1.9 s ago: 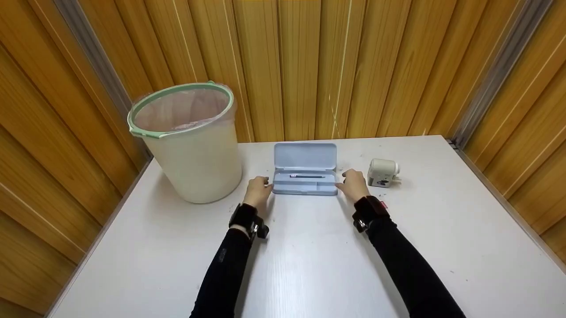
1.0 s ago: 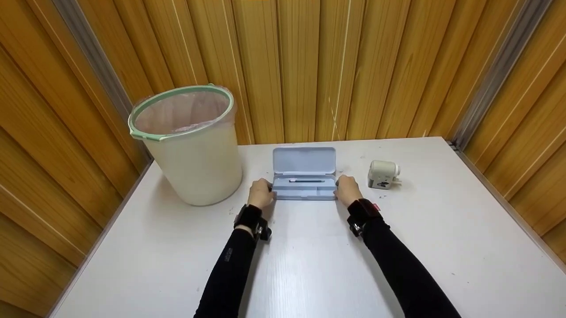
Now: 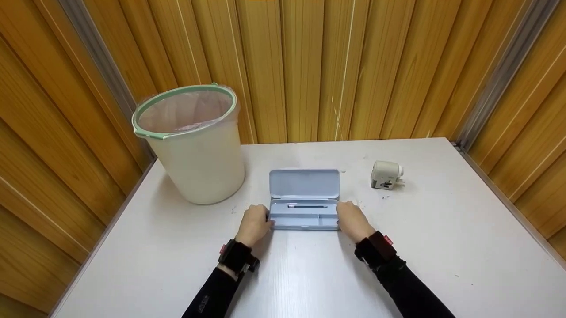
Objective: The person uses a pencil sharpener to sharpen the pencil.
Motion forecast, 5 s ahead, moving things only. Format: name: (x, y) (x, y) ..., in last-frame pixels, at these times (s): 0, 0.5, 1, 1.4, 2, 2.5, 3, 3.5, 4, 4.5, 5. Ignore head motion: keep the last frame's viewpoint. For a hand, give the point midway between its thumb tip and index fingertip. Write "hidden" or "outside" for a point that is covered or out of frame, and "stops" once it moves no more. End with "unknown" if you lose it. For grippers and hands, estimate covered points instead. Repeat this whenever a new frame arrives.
dark pencil with eraser: (307, 207) (307, 211) (307, 212) (307, 212) (308, 212) (308, 215) (300, 199) (288, 197) (287, 204) stops
left hand: (276, 224) (275, 229) (283, 214) (300, 213) (303, 213) (305, 215) (295, 201) (285, 203) (283, 208) stops
right hand: (345, 221) (346, 226) (346, 226) (346, 226) (346, 225) (346, 225) (346, 225) (345, 224) (346, 225) (361, 196) (386, 174)

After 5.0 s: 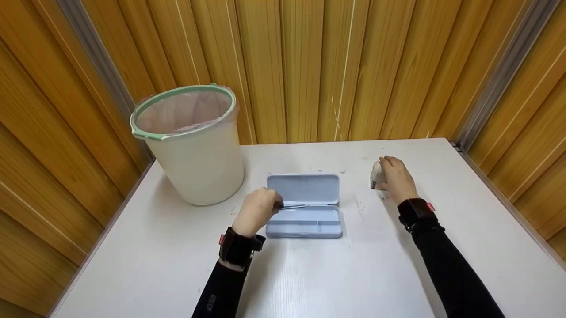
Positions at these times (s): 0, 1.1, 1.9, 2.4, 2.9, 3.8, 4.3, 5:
dark pencil with eraser: (286, 208) (285, 205) (285, 206) (316, 204) (339, 206) (354, 206) (360, 207) (366, 208)
white hand-crank pencil sharpener: (383, 176) (383, 190) (381, 215) stops
left hand: (284, 212) (282, 210) (282, 211) (309, 208) (333, 208) (350, 209) (355, 208) (363, 209)
right hand: (385, 174) (387, 189) (388, 206) stops

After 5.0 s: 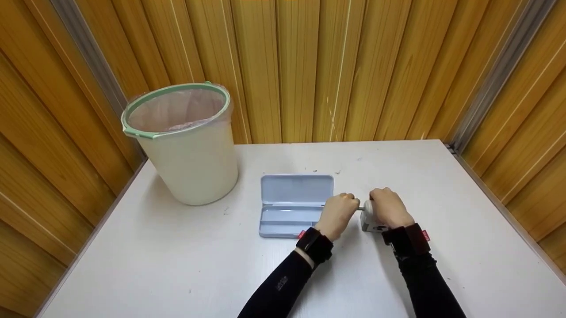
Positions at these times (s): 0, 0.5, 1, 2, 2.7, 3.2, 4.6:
left hand: (357, 210) (365, 213) (392, 210) stops
right hand: (379, 210) (380, 213) (403, 221) (408, 236) (410, 219) (405, 202) (396, 220)

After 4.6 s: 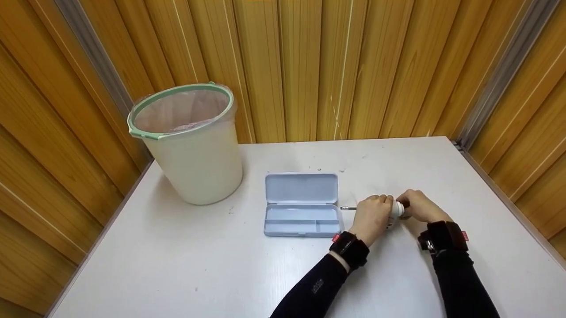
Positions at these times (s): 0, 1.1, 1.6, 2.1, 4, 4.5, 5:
right hand: (402, 218) (414, 234) (416, 227) (413, 208) (403, 224) (404, 228) (410, 235)

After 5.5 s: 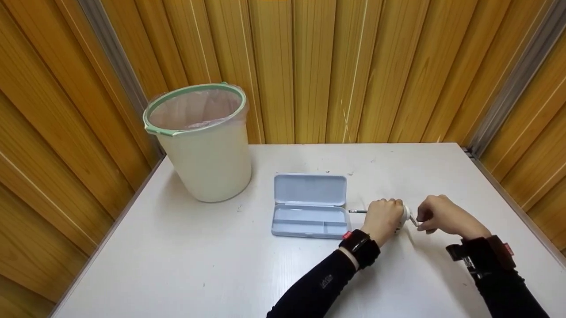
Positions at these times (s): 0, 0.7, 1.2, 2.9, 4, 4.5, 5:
right hand: (422, 232) (424, 219) (422, 208) (410, 230) (422, 232) (423, 221) (423, 214)

